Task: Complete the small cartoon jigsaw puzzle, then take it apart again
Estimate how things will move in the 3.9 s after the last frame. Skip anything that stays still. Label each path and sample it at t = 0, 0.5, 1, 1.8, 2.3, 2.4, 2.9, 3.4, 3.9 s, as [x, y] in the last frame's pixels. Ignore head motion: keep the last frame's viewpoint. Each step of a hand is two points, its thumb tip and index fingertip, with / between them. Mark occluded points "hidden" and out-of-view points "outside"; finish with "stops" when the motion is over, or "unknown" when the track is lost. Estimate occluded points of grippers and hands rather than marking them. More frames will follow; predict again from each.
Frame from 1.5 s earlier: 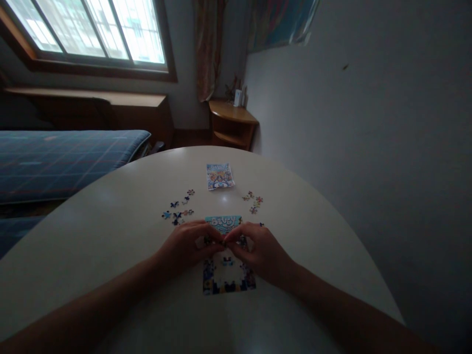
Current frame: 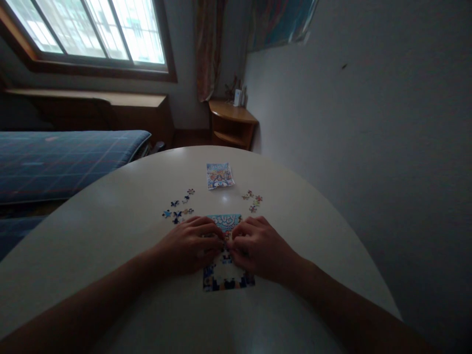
pink and orange jigsaw piece: [259, 198] [259, 198] [259, 198] [258, 198] [260, 201] [260, 202] [262, 204] [266, 207] [266, 205]
left hand: [217, 249]/[223, 251] [187, 205]/[192, 202] [176, 195]/[178, 192] [193, 226]/[190, 220] [186, 229]/[186, 228] [185, 229]/[186, 227] [185, 227]/[185, 227] [180, 219]/[180, 217] [163, 216]/[165, 208]
right hand: [233, 251]/[231, 252] [245, 224]/[242, 218] [229, 260]/[226, 225] [261, 204]/[259, 197] [261, 206]/[258, 197] [261, 207]/[258, 196] [266, 206]/[264, 205] [271, 211]/[270, 210] [271, 208]/[265, 203]

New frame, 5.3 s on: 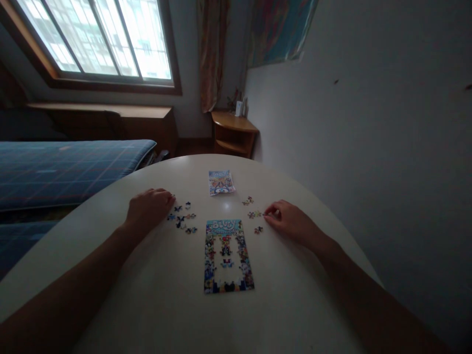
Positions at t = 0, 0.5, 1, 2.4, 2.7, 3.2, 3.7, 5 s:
blue and white jigsaw piece: [174, 197] [171, 199] [170, 201] [223, 233] [225, 239] [224, 249] [226, 252] [226, 257]
left hand: [175, 197]/[172, 203] [170, 200]/[172, 197] [168, 202]/[170, 200] [224, 236]/[219, 235] [226, 243]/[220, 242] [221, 250]/[221, 256] [222, 250]/[220, 255] [219, 253]/[220, 257]
right hand: [267, 218]/[266, 217] [267, 217]/[266, 217] [266, 217]/[266, 216] [229, 241]/[230, 232] [231, 242]/[232, 238] [233, 259]/[230, 251] [233, 261]/[231, 252] [229, 264]/[233, 256]

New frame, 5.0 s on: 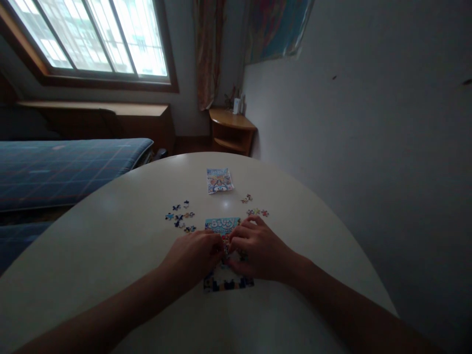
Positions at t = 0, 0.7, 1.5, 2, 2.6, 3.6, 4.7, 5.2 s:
left hand: [218, 251]/[219, 254] [218, 252]/[220, 248] [222, 254]/[230, 247] [222, 253]/[227, 250] [212, 260]/[230, 247] [186, 215]/[186, 200] [170, 218]/[167, 217] [170, 216]/[168, 212]
right hand: [229, 261]/[233, 253] [226, 271]/[231, 256] [228, 272]/[234, 259] [229, 271]/[228, 262] [227, 272]/[228, 260] [260, 208]/[257, 206] stops

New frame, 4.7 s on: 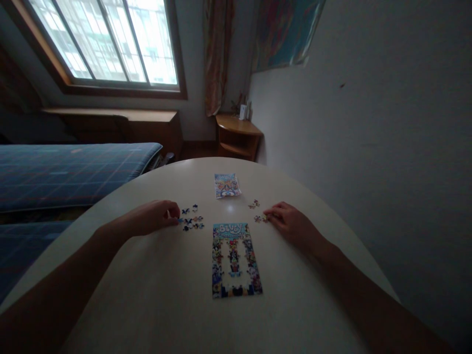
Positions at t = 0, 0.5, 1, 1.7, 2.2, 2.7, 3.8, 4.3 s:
left hand: [179, 222]/[176, 220] [179, 219]/[177, 216] [186, 223]/[185, 223] [186, 222]/[184, 223] [187, 222]/[184, 221] [186, 222]/[185, 223] [183, 218]/[183, 216] [183, 221]/[181, 219]

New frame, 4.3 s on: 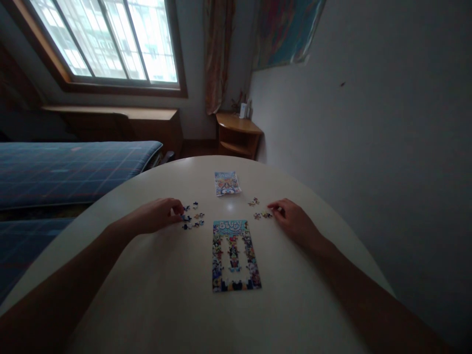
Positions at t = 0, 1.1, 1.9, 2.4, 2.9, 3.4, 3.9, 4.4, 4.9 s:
light blue jigsaw piece: [182, 217] [226, 245] [237, 270] [237, 270] [236, 270] [236, 271] [236, 274] stops
left hand: [183, 218]/[181, 217] [223, 247]/[220, 250] [233, 272]/[228, 276] [234, 270]/[233, 275] [234, 270]/[232, 274] [233, 269]/[230, 274] [232, 284]/[234, 270] [232, 289]/[237, 244] [232, 289]/[233, 240]
right hand: [275, 210]/[268, 209] [246, 242]/[239, 240] [244, 286]/[242, 269] [241, 297]/[242, 271] [239, 292]/[241, 273] [243, 275]/[243, 272] [244, 279]/[243, 277] [243, 277]/[242, 273] [244, 276]/[242, 271]

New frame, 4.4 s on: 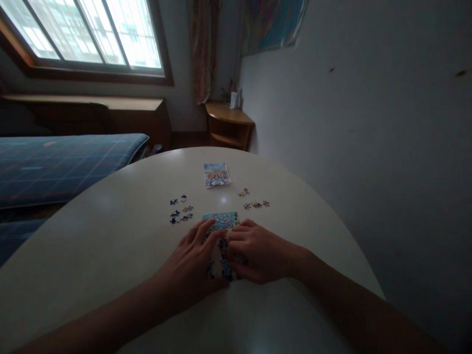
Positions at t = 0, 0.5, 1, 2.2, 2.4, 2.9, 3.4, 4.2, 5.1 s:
dark navy jigsaw piece: [174, 220] [174, 220] [174, 220] [174, 220] [174, 220] [174, 220] [174, 221] [201, 239] [228, 278]
left hand: [223, 279]/[228, 235] [223, 279]/[224, 232] [222, 266]/[220, 226] [223, 254]/[219, 219] [196, 221]/[193, 208] [173, 221]/[173, 213] [173, 221]/[175, 221] [200, 238]/[197, 240] [218, 294]/[229, 292]
right hand: [233, 266]/[233, 263] [234, 266]/[232, 261] [233, 269]/[229, 260] [256, 203]/[254, 198] [255, 198]/[254, 193] [257, 198]/[254, 196] [254, 203]/[253, 197] [219, 240]/[219, 233] [238, 260]/[232, 262]

